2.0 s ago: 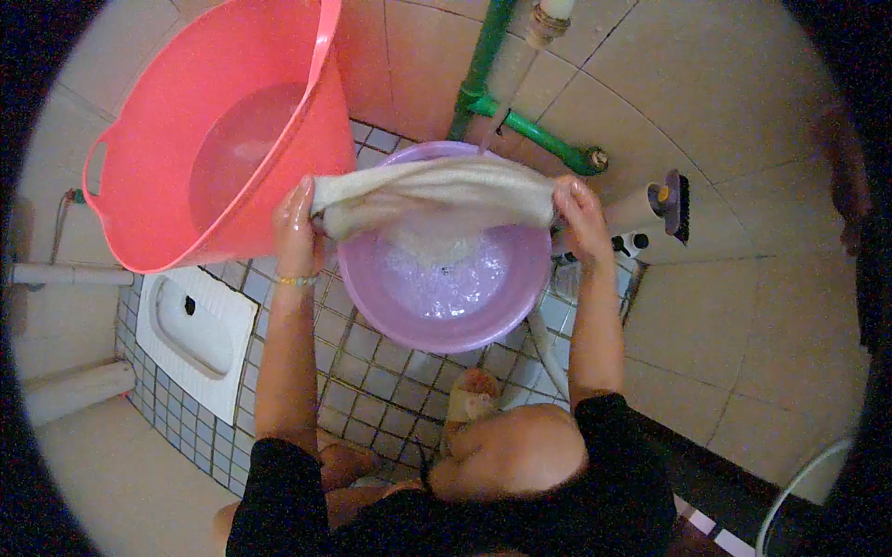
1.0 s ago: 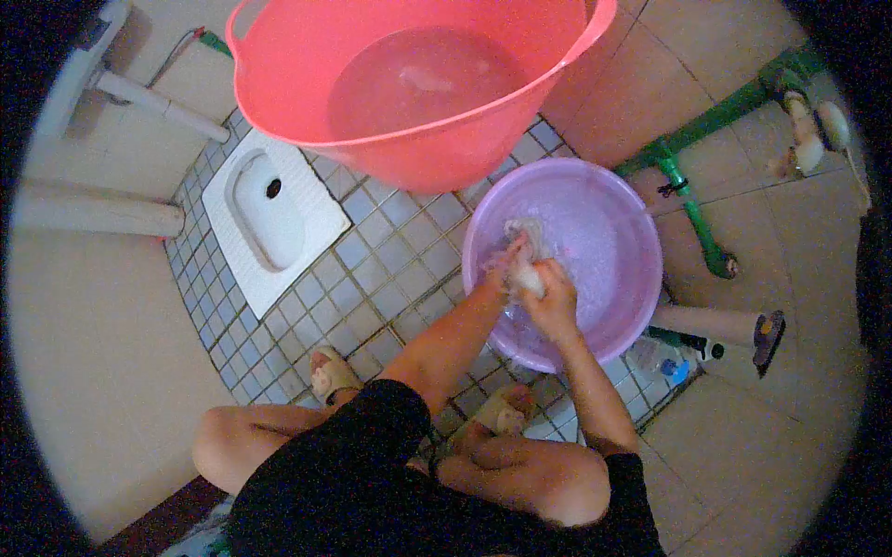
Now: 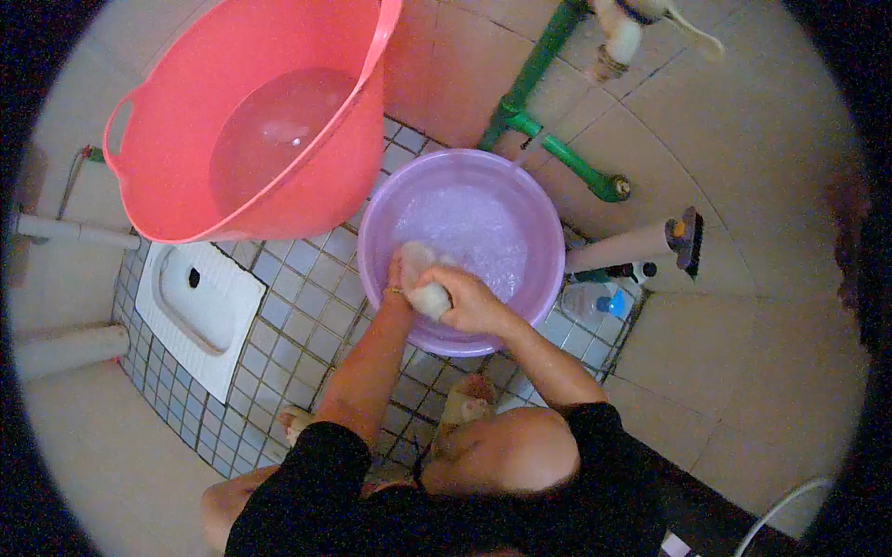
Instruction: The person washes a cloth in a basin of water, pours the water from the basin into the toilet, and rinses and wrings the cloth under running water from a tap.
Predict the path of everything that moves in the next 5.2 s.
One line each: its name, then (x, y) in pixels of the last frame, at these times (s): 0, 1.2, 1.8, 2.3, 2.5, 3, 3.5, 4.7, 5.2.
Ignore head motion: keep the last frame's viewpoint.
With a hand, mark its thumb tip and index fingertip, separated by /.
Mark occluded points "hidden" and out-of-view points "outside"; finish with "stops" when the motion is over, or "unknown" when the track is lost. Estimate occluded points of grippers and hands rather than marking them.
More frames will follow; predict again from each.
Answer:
white cloth: (424, 283) (545, 204) (504, 217) (518, 183) (493, 193) (426, 259) (458, 259) (442, 258) (455, 248)
left hand: (406, 246)/(434, 246) (525, 187)/(529, 176) (509, 190)/(502, 179) (493, 151)/(502, 148) (438, 204)/(440, 199) (419, 270)/(414, 269) (419, 268)/(411, 264) (426, 299)/(422, 293) (436, 298)/(429, 283)
right hand: (439, 307)/(424, 281) (486, 202)/(479, 193) (429, 121)/(441, 120) (552, 175)/(525, 178) (543, 180)/(541, 167) (465, 250)/(471, 241) (482, 241)/(486, 228) (483, 279)/(478, 260) (464, 271)/(456, 249)

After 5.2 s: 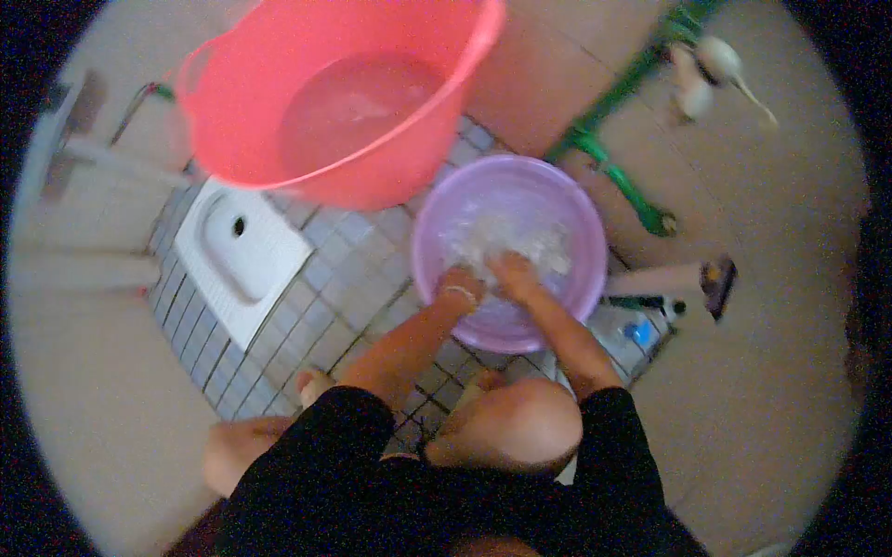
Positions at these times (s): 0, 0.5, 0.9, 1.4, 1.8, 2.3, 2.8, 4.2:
white cloth: (505, 248) (497, 262) (512, 266) (494, 268) (499, 265) (506, 277) (545, 224) (554, 228)
left hand: (477, 292)/(473, 277) (472, 250)/(476, 257) (484, 245)/(494, 245) (469, 249)/(474, 253) (472, 245)/(478, 243) (482, 263)/(485, 239) (479, 187)/(498, 167) (558, 220)/(567, 192)
right hand: (510, 272)/(506, 250) (497, 263)/(499, 249) (537, 254)/(540, 240) (501, 263)/(506, 244) (534, 265)/(540, 251) (528, 244)/(527, 236) (648, 227)/(653, 213) (727, 173)/(718, 166)

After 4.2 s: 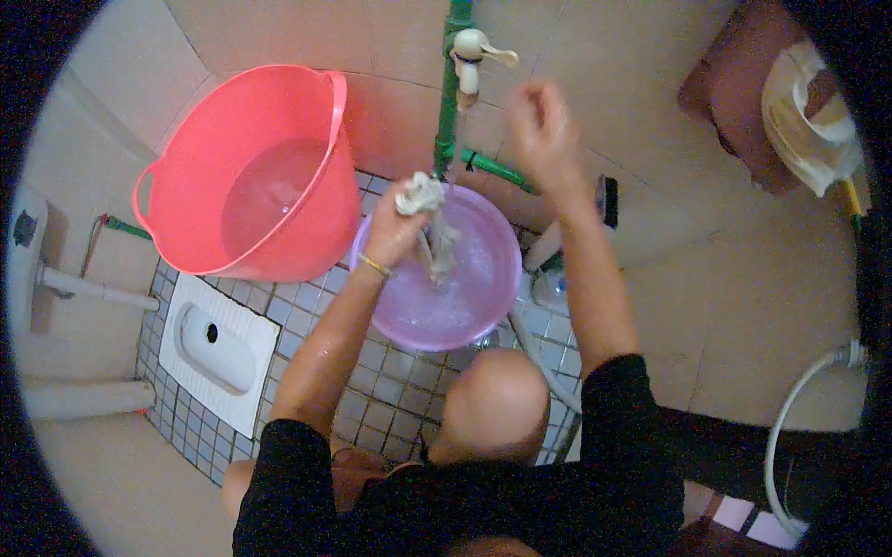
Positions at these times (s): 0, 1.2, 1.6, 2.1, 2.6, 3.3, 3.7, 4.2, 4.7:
white cloth: (429, 220) (432, 283) (455, 266) (441, 258) (473, 229) (443, 257) (434, 245) (466, 197) (466, 242)
left hand: (429, 213)/(428, 191) (408, 250)/(430, 249) (430, 236)/(454, 237) (407, 240)/(432, 229) (488, 277)/(488, 269) (470, 311)/(478, 305) (431, 275)/(417, 240) (465, 198)/(448, 182) (486, 315)/(495, 295)
right hand: (495, 113)/(499, 112) (439, 298)/(420, 267) (470, 232)/(443, 231) (455, 244)/(453, 227) (470, 225)/(485, 239) (426, 264)/(422, 265) (440, 225)/(447, 223) (503, 167)/(483, 177) (431, 218)/(447, 247)

